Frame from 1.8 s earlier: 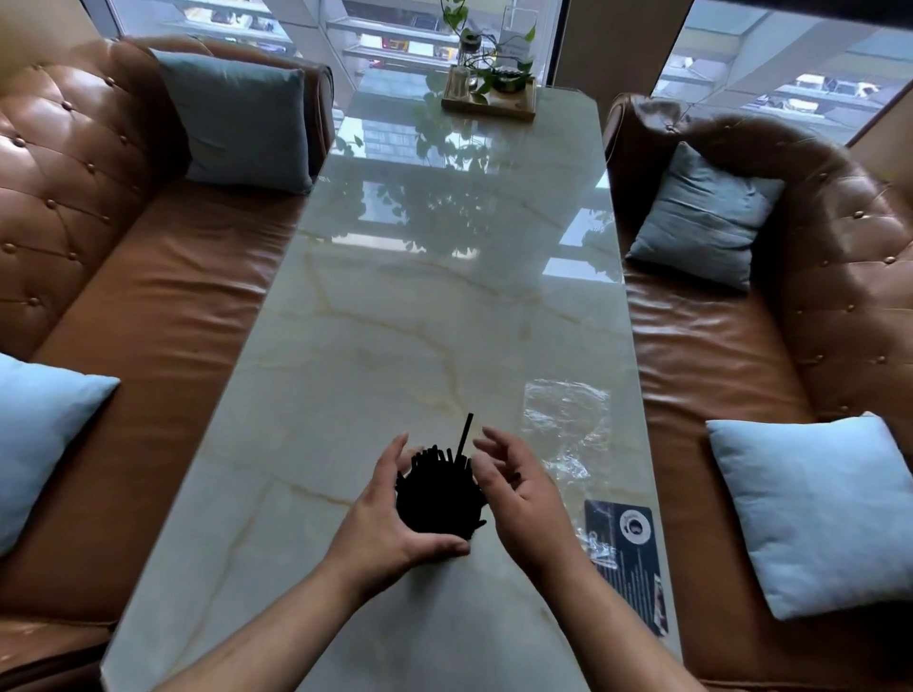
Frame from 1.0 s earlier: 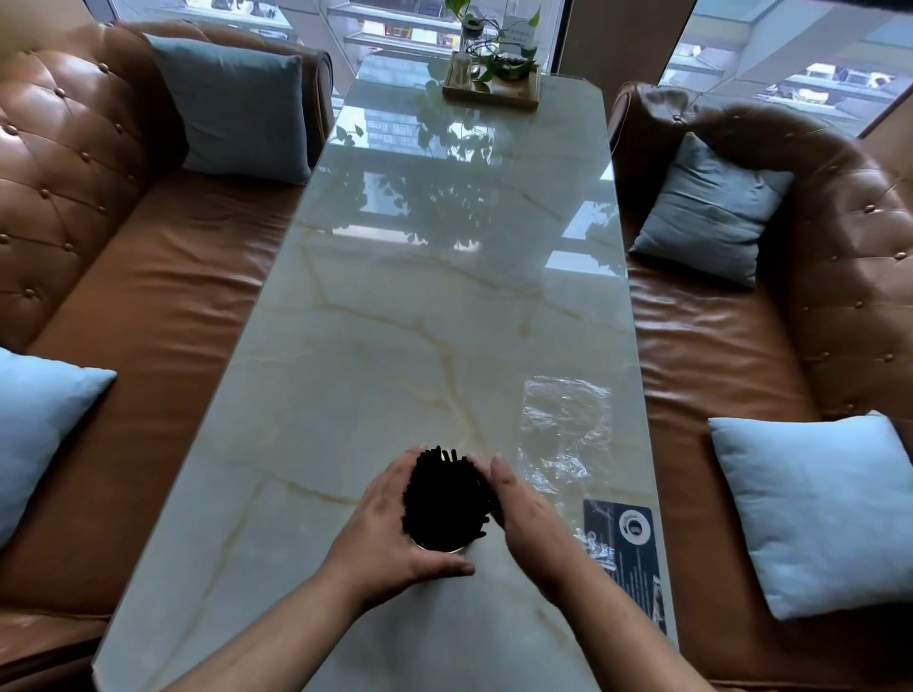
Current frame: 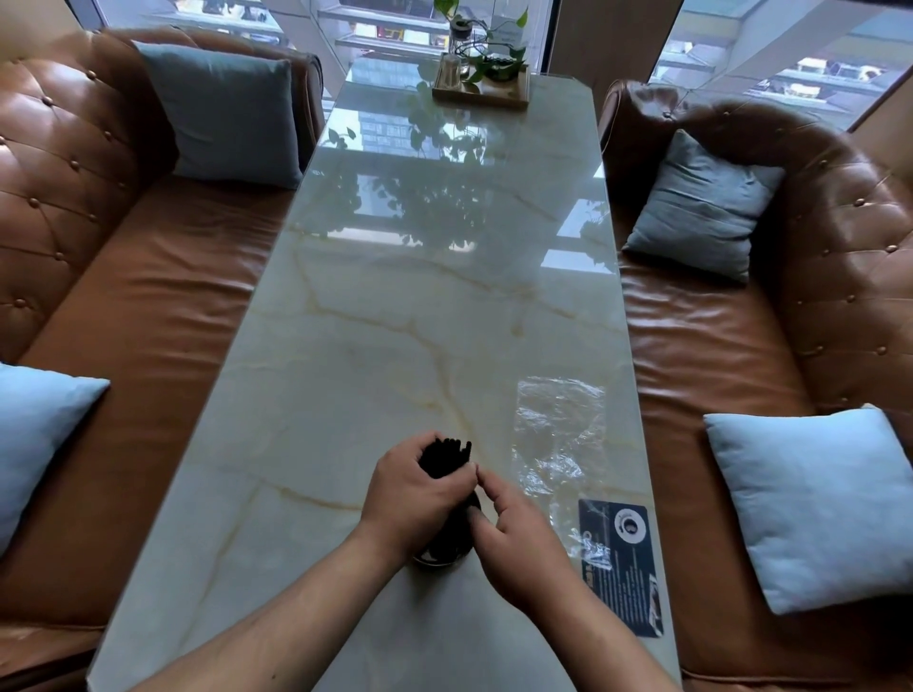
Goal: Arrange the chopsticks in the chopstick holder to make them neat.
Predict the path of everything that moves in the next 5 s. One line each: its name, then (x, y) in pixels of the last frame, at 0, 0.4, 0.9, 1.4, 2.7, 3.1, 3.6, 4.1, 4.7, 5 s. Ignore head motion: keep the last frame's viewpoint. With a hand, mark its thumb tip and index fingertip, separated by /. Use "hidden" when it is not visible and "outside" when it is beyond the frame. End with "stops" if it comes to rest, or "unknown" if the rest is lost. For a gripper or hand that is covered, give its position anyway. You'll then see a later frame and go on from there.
large bundle of black chopsticks: (447, 474) (439, 475) (427, 487) (449, 485) (456, 503) (452, 503) (455, 511) (455, 511) (460, 498) (468, 494)
small bunch of black chopsticks: hidden hidden hidden hidden hidden hidden (384, 392) (499, 443) hidden hidden
left hand: (470, 467)/(454, 468) (468, 467)/(449, 460) (456, 468)/(473, 466) (476, 479)/(466, 470) (449, 478)/(448, 469) (442, 458)/(444, 451) (348, 329)/(349, 320) (413, 459)/(414, 455) (488, 537)/(435, 443) (495, 506)/(471, 462)
right hand: (470, 511)/(452, 461) (444, 516)/(443, 477) (427, 516)/(424, 459) (480, 499)/(471, 456) (474, 495)/(472, 478) (478, 496)/(475, 478) (510, 496)/(493, 487) (517, 415)/(507, 440) (486, 470)/(458, 470) (496, 478)/(488, 457)

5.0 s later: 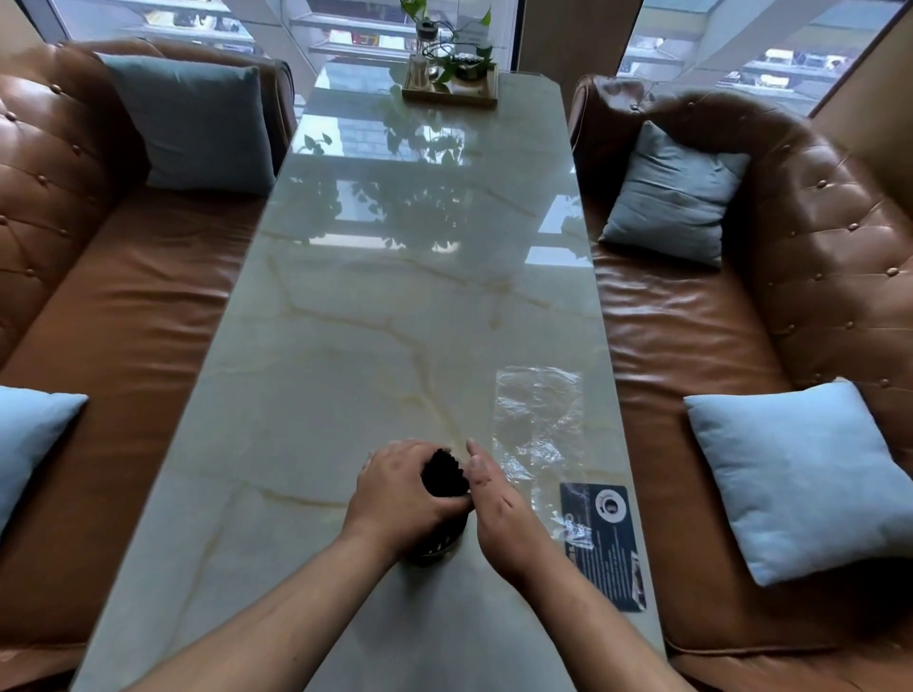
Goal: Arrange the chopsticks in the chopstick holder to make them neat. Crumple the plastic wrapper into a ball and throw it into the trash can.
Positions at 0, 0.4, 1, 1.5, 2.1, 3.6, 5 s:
clear plastic wrapper: (541, 445) (541, 445) (541, 445) (541, 445) (541, 445) (600, 412) (283, 477)
left hand: (471, 490)/(449, 450) (462, 471)/(454, 455) (472, 485)/(447, 442) (511, 425)/(477, 366) (514, 431)/(492, 392) (533, 371)/(552, 362) (225, 438)/(242, 434)
right hand: (471, 462)/(464, 444) (472, 481)/(444, 458) (470, 496)/(471, 443) (547, 454)/(571, 397) (580, 447)/(599, 411) (625, 390)/(634, 377) (393, 472)/(372, 467)

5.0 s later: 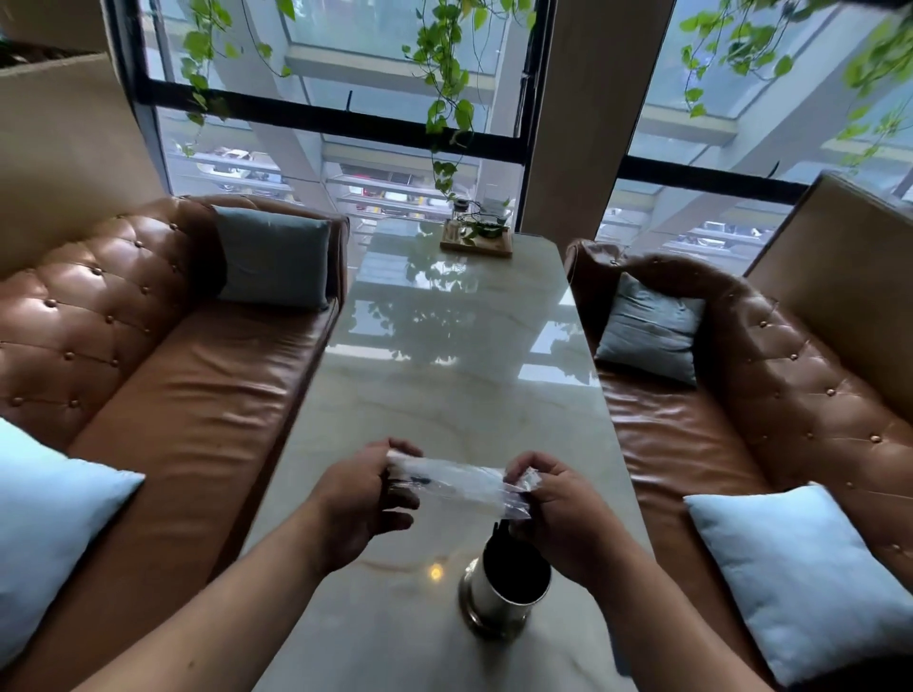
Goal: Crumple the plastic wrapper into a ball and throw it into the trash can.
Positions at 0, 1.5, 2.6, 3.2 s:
clear plastic wrapper: (461, 484) outside outside outside
left hand: (406, 465)/(425, 460) outside outside outside/(411, 666)
right hand: (511, 496)/(509, 483) outside outside outside

